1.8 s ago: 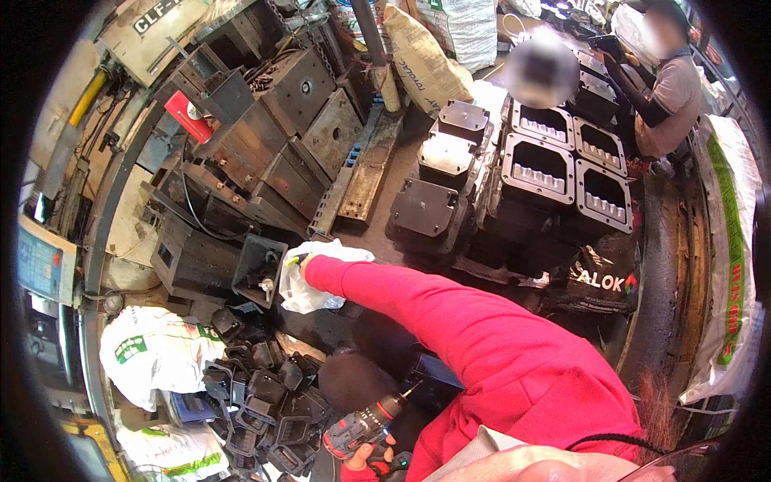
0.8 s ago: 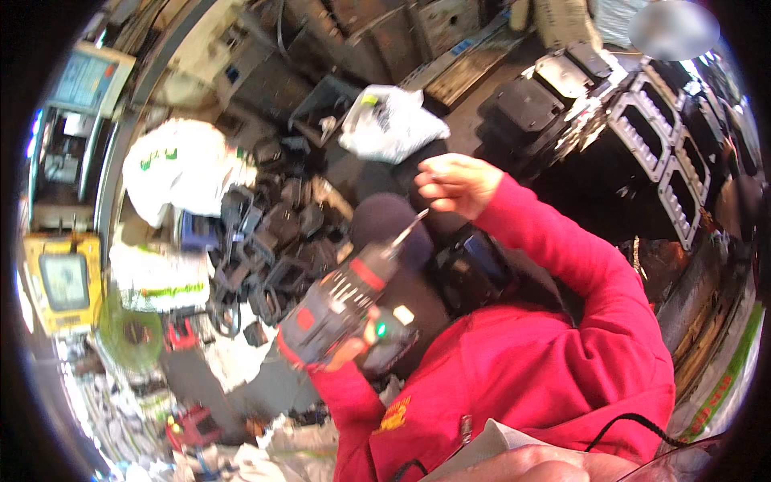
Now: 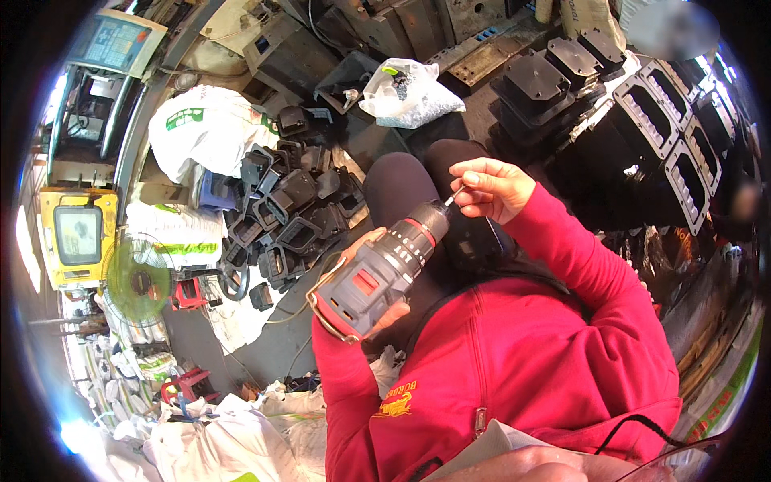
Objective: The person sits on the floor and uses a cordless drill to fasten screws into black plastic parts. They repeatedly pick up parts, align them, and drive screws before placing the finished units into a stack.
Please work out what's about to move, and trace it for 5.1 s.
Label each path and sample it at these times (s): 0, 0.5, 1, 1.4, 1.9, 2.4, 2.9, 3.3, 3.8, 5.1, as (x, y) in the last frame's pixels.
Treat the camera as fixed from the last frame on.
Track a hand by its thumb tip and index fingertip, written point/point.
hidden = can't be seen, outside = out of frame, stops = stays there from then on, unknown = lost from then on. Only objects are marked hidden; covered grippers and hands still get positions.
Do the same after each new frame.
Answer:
grey and red cordless drill: (379, 272) (370, 289) (412, 309) (424, 297) (432, 297) (437, 308) (440, 315) (443, 316) (404, 297) (370, 296)
black plastic housing with lid: (478, 241) (474, 227) (469, 224) (470, 223) (467, 223) (464, 222) (468, 221) (466, 214) (489, 216) (459, 173)
small metal screw: (459, 192) (461, 205) (481, 249) (487, 246) (490, 246) hidden hidden hidden hidden hidden
left hand: (413, 309)/(377, 236) (405, 323)/(376, 252) (429, 341)/(419, 278) (442, 325)/(433, 265) (450, 327)/(450, 267) (452, 315)/(445, 272) (455, 318)/(449, 276) (437, 290)/(449, 276) (424, 332)/(421, 264) (388, 253)/(386, 245)
right hand: (471, 175)/(455, 170) (492, 225)/(505, 186) (477, 227)/(478, 208) (477, 230)/(479, 210) (476, 233)/(478, 210) (469, 232)/(473, 212) (475, 234)/(478, 214) (473, 228)/(476, 208) (494, 222)/(495, 203) (474, 172)/(483, 161)

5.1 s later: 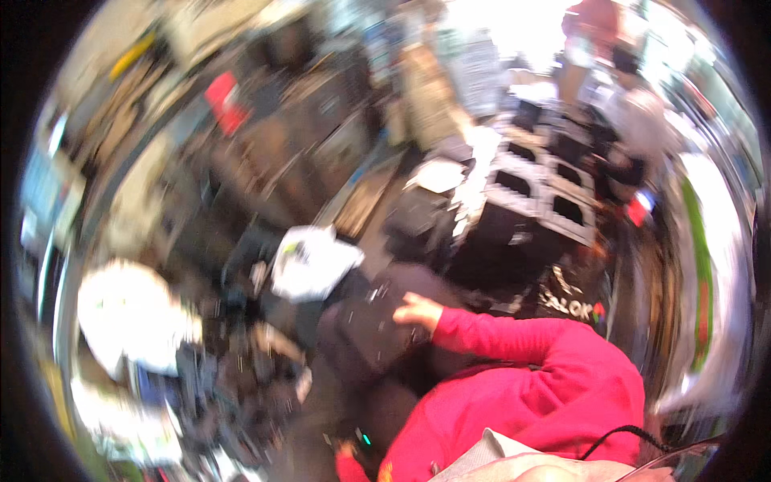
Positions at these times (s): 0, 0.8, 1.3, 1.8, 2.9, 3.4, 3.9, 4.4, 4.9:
grey and red cordless drill: (353, 451) (306, 441) stops
black plastic housing with lid: (382, 321) (400, 258) (412, 219) stops
left hand: (351, 409)/(343, 404) (241, 406)/(249, 406) (373, 410)/(376, 399) (396, 378)/(393, 365) (386, 368)/(384, 358) (378, 372)/(375, 362) (372, 376)/(369, 366) (379, 383)/(375, 372) (329, 441)/(328, 445)
right hand: (396, 316)/(397, 301) (400, 357)/(387, 357) (407, 378)/(404, 378) (330, 340)/(323, 335) (318, 379)/(310, 371) (323, 323)/(321, 317) (337, 423)/(322, 413) (384, 390)/(371, 388) (405, 380)/(403, 386)

